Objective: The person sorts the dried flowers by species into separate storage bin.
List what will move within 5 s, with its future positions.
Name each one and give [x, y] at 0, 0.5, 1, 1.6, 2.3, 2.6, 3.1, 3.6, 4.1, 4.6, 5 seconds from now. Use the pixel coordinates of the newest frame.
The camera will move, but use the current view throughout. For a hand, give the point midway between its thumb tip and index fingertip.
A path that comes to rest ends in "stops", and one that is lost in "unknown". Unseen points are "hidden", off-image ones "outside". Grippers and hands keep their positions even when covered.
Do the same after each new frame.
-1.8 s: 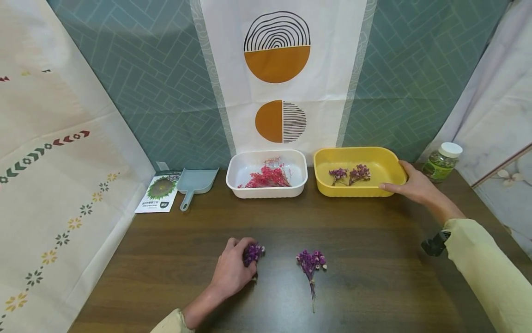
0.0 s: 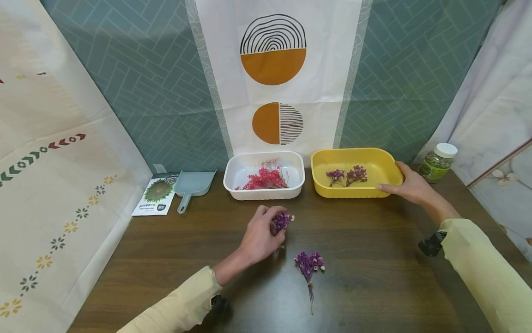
small purple dried flower bunch: [282, 222] [299, 210] [313, 198] [324, 188] [338, 178] [349, 173] [358, 167] [370, 163] [376, 166] [372, 181] [372, 181]
left hand: [283, 222] [299, 212] [314, 199] [326, 189] [340, 179] [349, 173] [359, 166] [370, 163] [376, 166] [376, 170] [365, 178]

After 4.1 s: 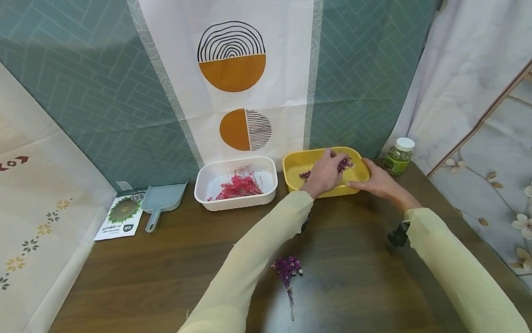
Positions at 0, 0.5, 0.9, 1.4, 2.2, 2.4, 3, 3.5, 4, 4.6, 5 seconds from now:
small purple dried flower bunch: [344, 165] [341, 179] stops
left hand: [343, 164] [343, 169] [333, 177] [312, 205] [279, 236] [278, 241] [278, 256] [285, 266] [291, 270] stops

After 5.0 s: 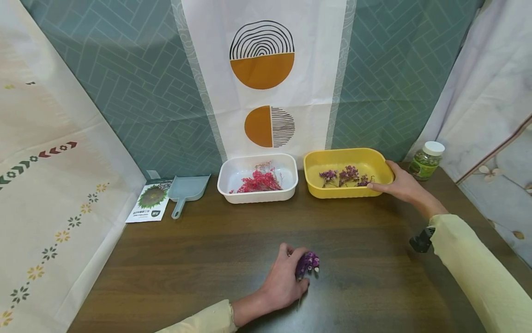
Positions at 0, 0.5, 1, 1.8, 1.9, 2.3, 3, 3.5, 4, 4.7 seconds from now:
long-stemmed purple dried flower bunch: [308, 265] [309, 255] [311, 245] [322, 211] [324, 207] [328, 192] [339, 165] [336, 153] [337, 155] [334, 162]
left hand: [306, 267] [309, 257] [312, 248] [324, 214] [326, 210] [330, 195] [338, 166] [334, 155] [332, 157] [327, 160]

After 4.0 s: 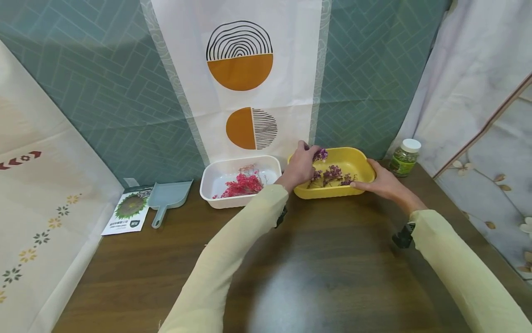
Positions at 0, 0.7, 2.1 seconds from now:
long-stemmed purple dried flower bunch: [319, 155] [317, 162] [306, 167]

